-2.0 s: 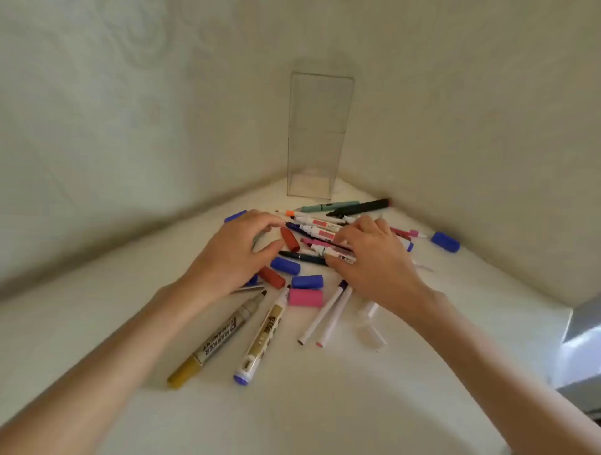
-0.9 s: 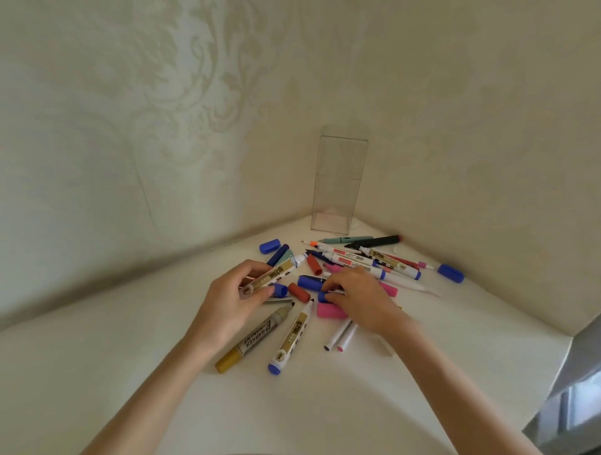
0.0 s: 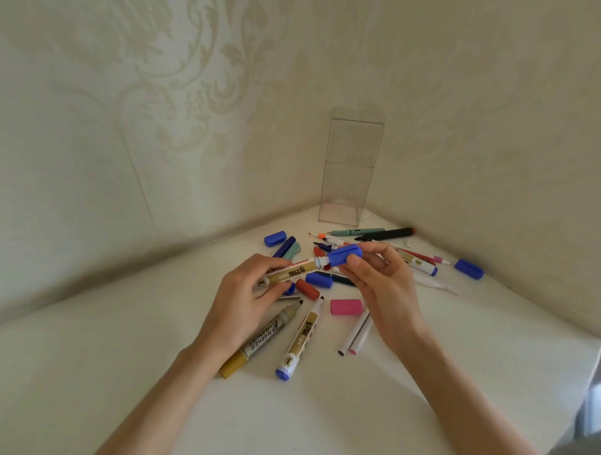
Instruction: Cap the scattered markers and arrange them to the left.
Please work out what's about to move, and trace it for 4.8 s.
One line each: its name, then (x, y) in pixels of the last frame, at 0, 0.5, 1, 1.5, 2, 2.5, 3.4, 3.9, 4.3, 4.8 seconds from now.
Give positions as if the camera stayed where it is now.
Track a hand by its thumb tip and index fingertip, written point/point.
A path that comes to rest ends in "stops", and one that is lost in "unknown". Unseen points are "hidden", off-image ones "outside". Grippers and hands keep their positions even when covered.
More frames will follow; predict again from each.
white marker with blue end: (289, 272) (288, 287) (178, 293) (190, 308) stops
blue marker cap: (345, 254) (335, 260) (215, 260) (231, 273) stops
gold paint marker: (262, 338) (262, 338) (262, 338) (262, 338) (278, 280) (259, 264) (260, 263) (224, 257) (268, 266) (300, 265)
gold marker cap: hidden (408, 307) (408, 307) (408, 307) (408, 307) (408, 307) (408, 307) (408, 307) (408, 307) (359, 251)
blue marker cap: (319, 280) (319, 280) (319, 280) (318, 277) (331, 251) (367, 246) (357, 267) (350, 282) stops
left hand: (290, 284)/(296, 262) (303, 288)/(309, 276) (184, 292)/(189, 273) (254, 270)/(258, 262) (284, 288)/(284, 285) (275, 278)/(269, 277) (266, 235)/(284, 246) (230, 228)/(245, 237) (278, 241)/(288, 254) (318, 273)/(312, 254)
right hand: (349, 258)/(352, 246) (336, 261)/(341, 252) (359, 258)/(349, 242) (314, 276)/(314, 261) (330, 258)/(330, 242) (360, 251)/(365, 237) (320, 281)/(303, 262) (274, 278)/(271, 254) (398, 269)/(399, 268) (354, 269)/(355, 246)

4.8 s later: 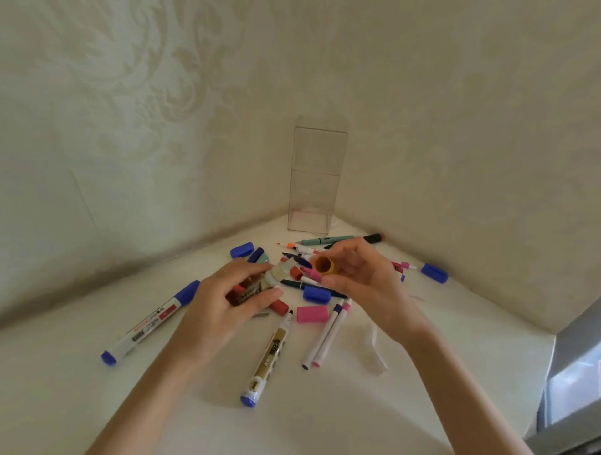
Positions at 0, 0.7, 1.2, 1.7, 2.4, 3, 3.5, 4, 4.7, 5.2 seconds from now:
gold paint marker: (261, 283) (276, 294) (267, 299) (174, 319) (139, 321) stops
gold marker cap: (324, 265) (304, 278) (292, 273) (201, 288) (170, 284) stops
pink highlighter: (313, 274) (313, 274) (313, 274) (313, 274) (326, 277) (334, 258) (312, 278) (300, 309) (204, 279) (131, 324)
pink highlighter cap: (312, 314) (312, 314) (312, 314) (312, 314) (312, 314) (272, 263) (269, 276) (268, 295) (170, 250) (141, 272)
left hand: (284, 288)/(278, 268) (293, 300)/(282, 297) (284, 290)/(290, 307) (181, 325)/(185, 299) (310, 303)/(308, 288) (281, 268)/(276, 254) (279, 276)/(283, 255) (254, 262)/(260, 286) (190, 234)/(223, 242) (167, 243)/(177, 280)
right hand: (322, 282)/(322, 259) (297, 284)/(305, 253) (286, 276)/(287, 247) (339, 267)/(334, 255) (331, 271)/(333, 264) (328, 262)/(328, 250) (322, 281)/(313, 267) (294, 309)/(288, 284) (242, 288)/(237, 269) (313, 264)/(311, 256)

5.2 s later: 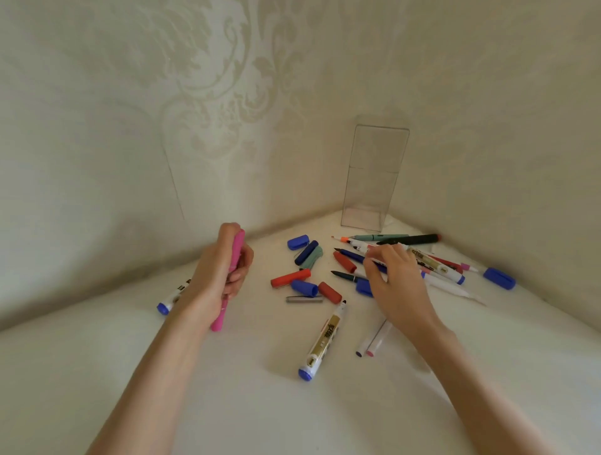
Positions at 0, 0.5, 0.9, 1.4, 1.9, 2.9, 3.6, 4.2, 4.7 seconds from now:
pink highlighter: (226, 286) (213, 299) (237, 306) stops
pink highlighter cap: (237, 244) (255, 270) (250, 268) stops
white marker with blue end: (323, 341) (323, 341) (323, 341) (323, 341) (329, 294) (297, 289) (256, 288) (239, 292) (239, 292)
blue marker cap: (364, 287) (370, 288) (371, 285) (376, 272) (372, 261) (332, 271) (273, 269) (264, 268) (264, 268)
white marker with blue end: (406, 262) (406, 262) (406, 262) (406, 262) (406, 262) (406, 262) (383, 240) (216, 276) (254, 269)
blue marker cap: (304, 288) (304, 288) (304, 289) hidden hidden hidden (290, 286) (290, 286) (325, 241)
left hand: (239, 228)/(246, 261) (262, 265)/(248, 257) (314, 291)/(314, 276) (360, 321)/(327, 314) (339, 292)/(339, 290) (321, 284)/(309, 285) (269, 284)/(271, 274) (240, 241)/(248, 261) (275, 264)/(282, 271)
right hand: (367, 257)/(364, 250) (357, 286)/(353, 273) (361, 282)/(356, 267) (362, 264)/(364, 250) (377, 240)/(367, 248) (343, 255)/(327, 250) (384, 251)/(385, 243) (295, 269)/(299, 268) (326, 228)/(320, 227)

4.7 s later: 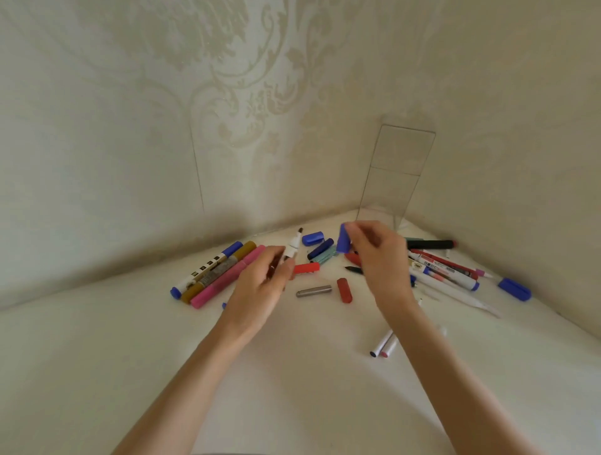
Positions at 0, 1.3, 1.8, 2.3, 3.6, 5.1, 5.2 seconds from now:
white marker with blue end: (285, 260) (293, 279) (232, 259) (249, 261) (242, 262) stops
blue marker cap: (344, 238) (322, 253) (251, 244) (265, 244) hidden (265, 242) (265, 242)
white marker with blue end: (397, 254) (397, 254) (397, 254) (397, 255) (268, 232) (304, 261) (280, 247)
blue marker cap: (313, 238) (313, 238) (313, 238) (313, 238) (316, 208) (336, 238) (302, 221)
left hand: (294, 258)/(300, 266) (312, 276)/(311, 298) (226, 263)/(232, 243) (245, 273)/(237, 255) (276, 237)/(273, 237) (316, 253)/(318, 259) (284, 247)/(286, 239)
right hand: (346, 225)/(340, 225) (324, 248)/(324, 250) (399, 249)/(394, 238) (407, 255)/(406, 248) (309, 202)/(312, 205) (345, 232)/(343, 225) (363, 237)/(358, 232)

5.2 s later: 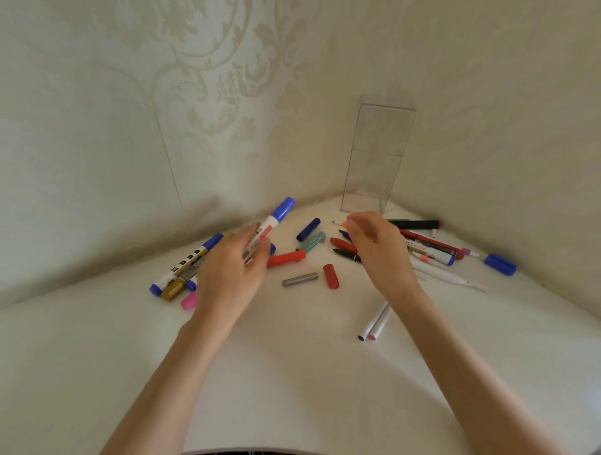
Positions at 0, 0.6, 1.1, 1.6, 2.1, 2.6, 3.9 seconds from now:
white marker with blue end: (259, 235) (220, 271) stops
blue marker cap: (283, 208) (250, 242) stops
white marker with blue end: (429, 251) (429, 251) (429, 251) (429, 251) (429, 251) (429, 251) (460, 228)
red marker cap: (331, 276) (331, 253) (281, 242) (297, 245) (313, 252) (325, 242) (267, 241)
red pen and black marker pair: (433, 244) (433, 244) (433, 244) (433, 244) (410, 241) (402, 243) (415, 255)
left hand: (266, 236)/(268, 227) (308, 266)/(297, 249) (278, 241)/(285, 235) (296, 250)/(294, 241) (319, 256)/(312, 247) (327, 247)/(320, 238) (252, 228)/(257, 246)
right hand: (346, 221)/(342, 216) (327, 245)/(322, 252) (390, 214)/(381, 214) (422, 234)/(423, 229) (404, 250)/(402, 243) (403, 246)/(399, 241) (441, 231)/(444, 237)

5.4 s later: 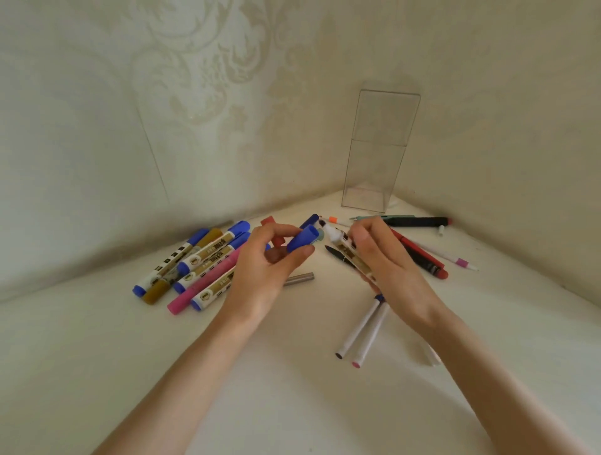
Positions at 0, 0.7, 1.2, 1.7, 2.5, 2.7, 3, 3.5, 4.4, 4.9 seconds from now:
white marker with blue end: (347, 249) (345, 266) (349, 261) (356, 262) (328, 272) (318, 266) (296, 258) (216, 295) (223, 308) (223, 308)
blue marker cap: (301, 238) (298, 244) (295, 246) (305, 251) (295, 258) (282, 239) (267, 221) (260, 253) (259, 263) (258, 269)
red marker cap: (272, 230) (275, 247) (279, 230) (282, 258) hidden hidden hidden (295, 265) hidden hidden
red pen and black marker pair: (421, 255) (421, 255) (421, 255) (421, 255) (421, 255) (421, 255) (421, 255) (404, 245) (405, 212) (327, 246)
left hand: (313, 244)/(304, 230) (309, 238)/(299, 251) (305, 241)/(305, 254) (311, 248)/(314, 249) (308, 262)/(305, 269) (294, 235)/(296, 251) (263, 216)/(286, 223) (266, 250)/(247, 241) (331, 239)/(337, 241) (335, 238)/(352, 246)
right hand: (347, 233)/(346, 248) (332, 267)/(335, 260) (336, 262)/(331, 242) (339, 262)/(331, 244) (329, 276)/(319, 271) (319, 275)/(309, 258) (291, 279)/(287, 246) (411, 240)/(413, 248) (387, 222)/(379, 234) (320, 278)/(320, 292)

